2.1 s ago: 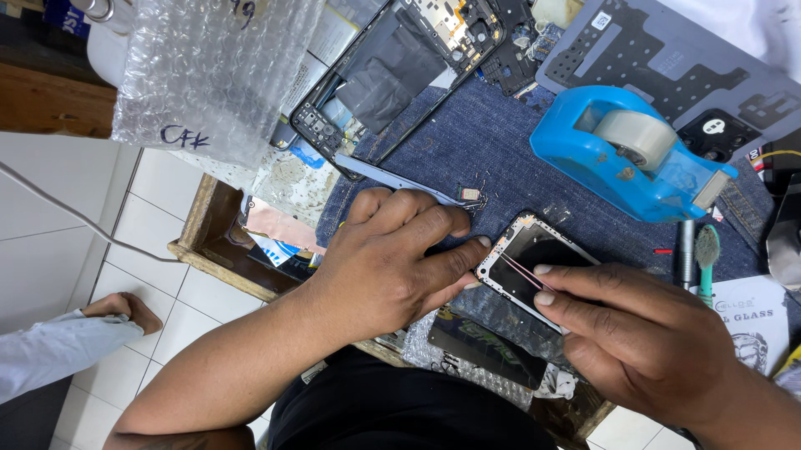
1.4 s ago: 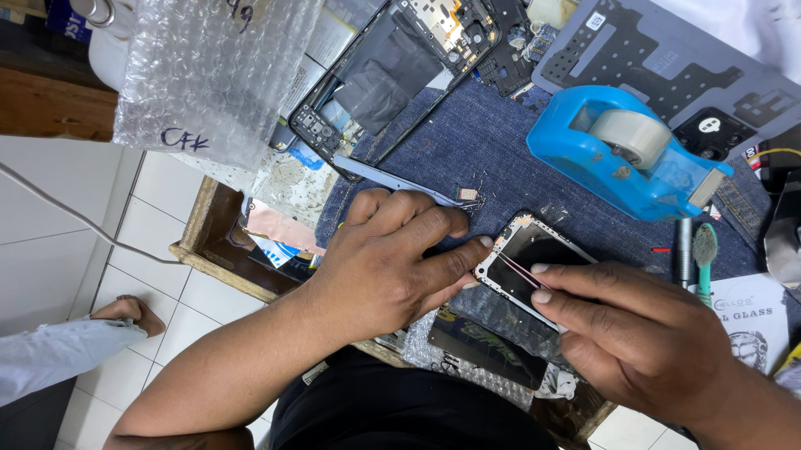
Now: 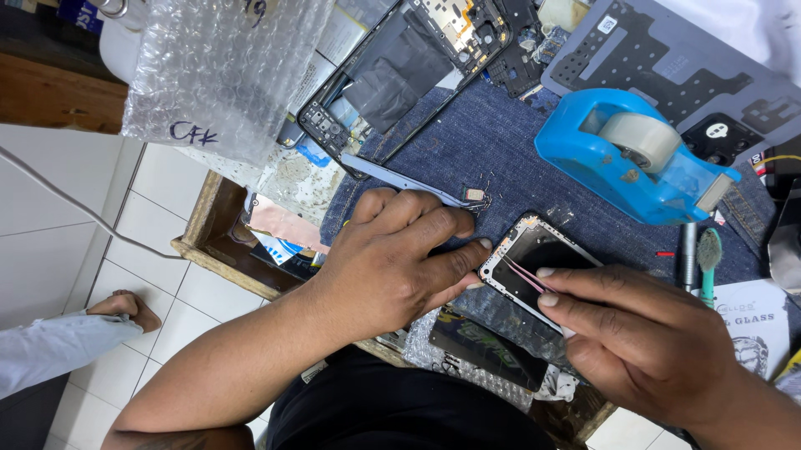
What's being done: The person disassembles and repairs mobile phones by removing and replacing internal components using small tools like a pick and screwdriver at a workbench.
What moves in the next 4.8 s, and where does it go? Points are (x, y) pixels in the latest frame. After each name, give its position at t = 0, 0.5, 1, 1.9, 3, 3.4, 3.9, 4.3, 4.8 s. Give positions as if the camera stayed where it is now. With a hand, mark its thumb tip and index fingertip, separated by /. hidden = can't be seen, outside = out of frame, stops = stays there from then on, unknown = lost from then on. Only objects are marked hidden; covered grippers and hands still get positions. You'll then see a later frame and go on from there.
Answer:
pink tweezers: (541, 286) (539, 284) (537, 282) (536, 281) (539, 278) (539, 279) (551, 272) stops
left hand: (474, 292)/(489, 252) (476, 291)/(489, 253) (473, 288)/(493, 248) (475, 287)/(490, 247) (476, 284)/(496, 241) (474, 285)/(499, 244) (472, 287)/(499, 241) (474, 287)/(502, 237) (476, 284)/(505, 232)
right hand: (559, 326)/(548, 301) (557, 326)/(547, 301) (561, 325)/(546, 298) (562, 324)/(547, 297) (562, 319)/(546, 294) (563, 318)/(549, 293) (568, 315)/(557, 290) (573, 306)/(557, 285) (568, 305)/(556, 282)

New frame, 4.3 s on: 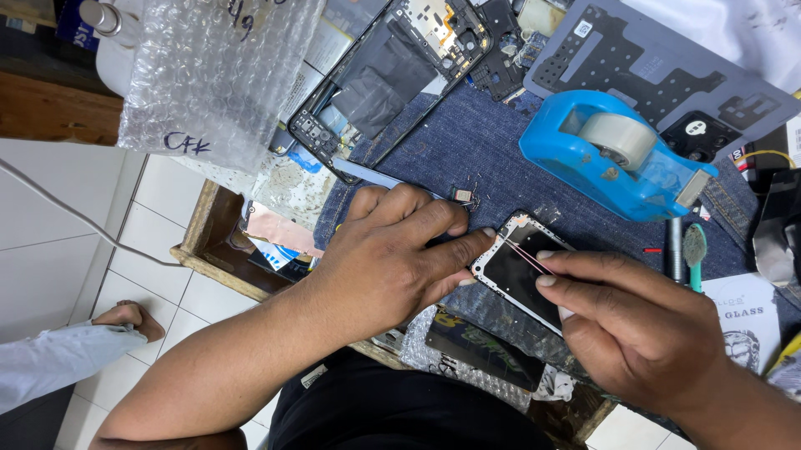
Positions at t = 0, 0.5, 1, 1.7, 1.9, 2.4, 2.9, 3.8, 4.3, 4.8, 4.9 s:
pink tweezers: (541, 267) (542, 266) (543, 268) (589, 269) outside outside outside stops
phone body with silver frame and battery: (542, 276) (541, 275) (542, 276) (587, 283) stops
black phone screen panel with reddish backing: (484, 350) (484, 350) (484, 350) (484, 350) (484, 350) (484, 350) (498, 367) outside outside outside outside
left hand: (467, 289)/(492, 240) (469, 286)/(495, 235) (468, 289)/(494, 237) (467, 280)/(479, 241) (466, 284)/(456, 272) (364, 314)/(347, 314) (459, 365)/(426, 337) outside outside (512, 419)/(560, 380) (508, 377)/(605, 317)
right hand: (565, 307)/(548, 286) (560, 305)/(547, 283) (562, 305)/(550, 285) (628, 312)/(618, 280) (799, 294)/outside outside/(800, 356) outside outside outside outside outside

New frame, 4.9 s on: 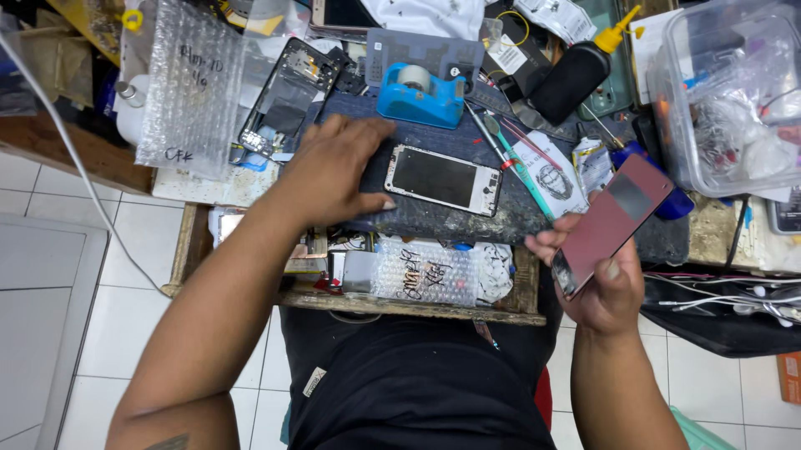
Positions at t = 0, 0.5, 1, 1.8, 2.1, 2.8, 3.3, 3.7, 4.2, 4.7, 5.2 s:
phone body with silver frame and battery: (443, 180) (436, 172) (391, 169) (411, 184) (395, 191) (400, 200) (398, 197) (398, 195) (401, 193) (403, 202) (403, 209)
black phone screen panel with reddish backing: (611, 226) (602, 218) (563, 174) (537, 159) (508, 173) (446, 199) (436, 202) (434, 204) (431, 208) (426, 222) (425, 227)
left hand: (390, 207)/(392, 130) (376, 200)/(402, 106) (352, 206)/(324, 81) (372, 226)/(337, 111) (362, 214)/(356, 116) (372, 213)/(379, 121) (379, 213)/(384, 123) (380, 215)/(386, 126) (386, 223)/(390, 134) (386, 244)/(399, 147) (389, 249)/(402, 152)
right hand: (610, 263)/(593, 195) (604, 252)/(586, 200) (545, 219)/(562, 157) (514, 206)/(527, 146) (487, 212)/(516, 143) (435, 252)/(464, 164) (427, 258)/(452, 172) (422, 258)/(450, 174) (419, 259)/(443, 173) (418, 271)/(437, 188) (416, 275)/(433, 191)

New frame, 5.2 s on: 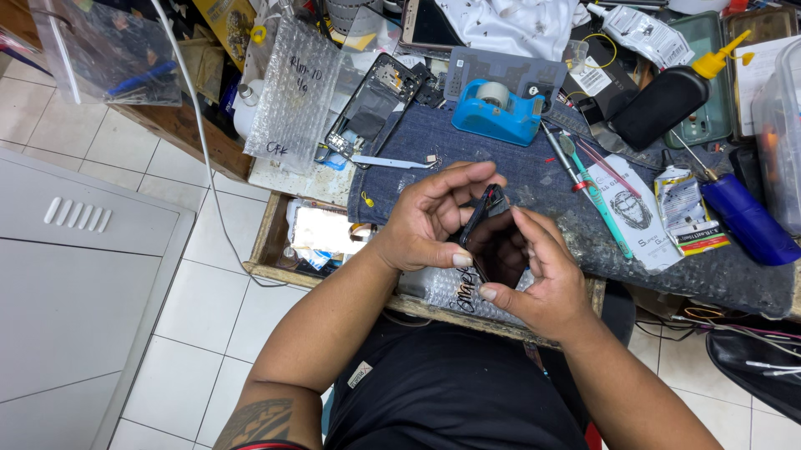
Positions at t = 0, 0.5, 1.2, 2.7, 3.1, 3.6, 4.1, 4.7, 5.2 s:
phone body with silver frame and battery: (476, 225) (474, 227) (467, 236) (485, 263) (487, 259) (513, 222) (490, 184) (496, 183) (514, 185)
black phone screen panel with reddish backing: (498, 245) (495, 247) (490, 252) (494, 266) (495, 261) (514, 222) (491, 183) (499, 181) (521, 184)
left hand: (464, 260)/(487, 169) (460, 265)/(488, 173) (450, 278)/(479, 183) (459, 295)/(488, 203) (465, 289)/(488, 197) (505, 234)/(504, 204) (462, 154)/(457, 153) (478, 153)/(467, 151) (507, 172)/(487, 149)
right hand: (486, 291)/(512, 210) (482, 294)/(513, 212) (473, 301)/(511, 225) (475, 311)/(497, 250) (473, 310)/(499, 249) (487, 256)/(527, 203) (546, 235)/(536, 203) (532, 240)/(534, 195) (550, 237)/(517, 211)

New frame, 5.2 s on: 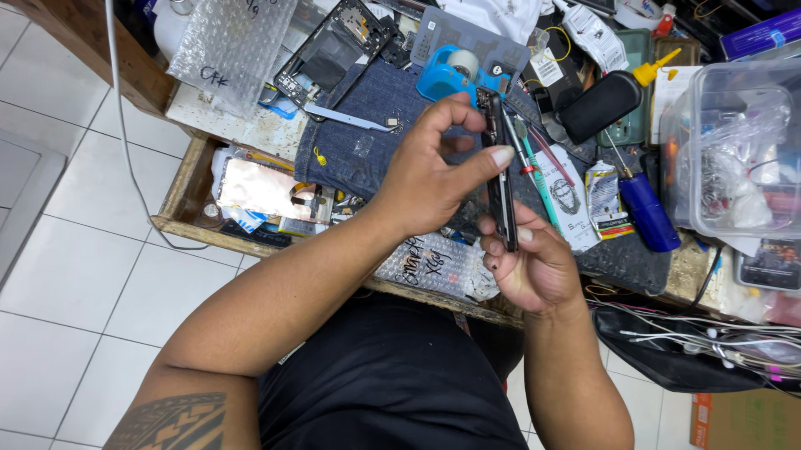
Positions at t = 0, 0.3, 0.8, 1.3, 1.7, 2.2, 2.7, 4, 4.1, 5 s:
phone body with silver frame and battery: (499, 171) (518, 162) (522, 160) (519, 167) (520, 122) (535, 117) (536, 121) (545, 112) (553, 100) (526, 117)
black phone screen panel with reddish backing: (507, 171) hidden hidden hidden (525, 114) (542, 102) (543, 103) hidden hidden hidden
left hand: (501, 157)/(480, 127) (550, 148)/(494, 104) (557, 143)/(484, 80) (555, 154)/(485, 70) (503, 85)/(466, 58) (485, 76)/(492, 73) (495, 79)/(494, 79) (514, 86)/(463, 59) (521, 108)/(456, 46) (521, 97)/(441, 56)
right hand: (524, 230)/(491, 198) (554, 230)/(499, 208) (569, 224)/(501, 219) (562, 228)/(502, 208) (578, 219)/(601, 211) (597, 143)/(649, 134) (604, 147)/(641, 146) (634, 155)/(657, 147) (648, 161)/(674, 150) (620, 175)/(642, 152)

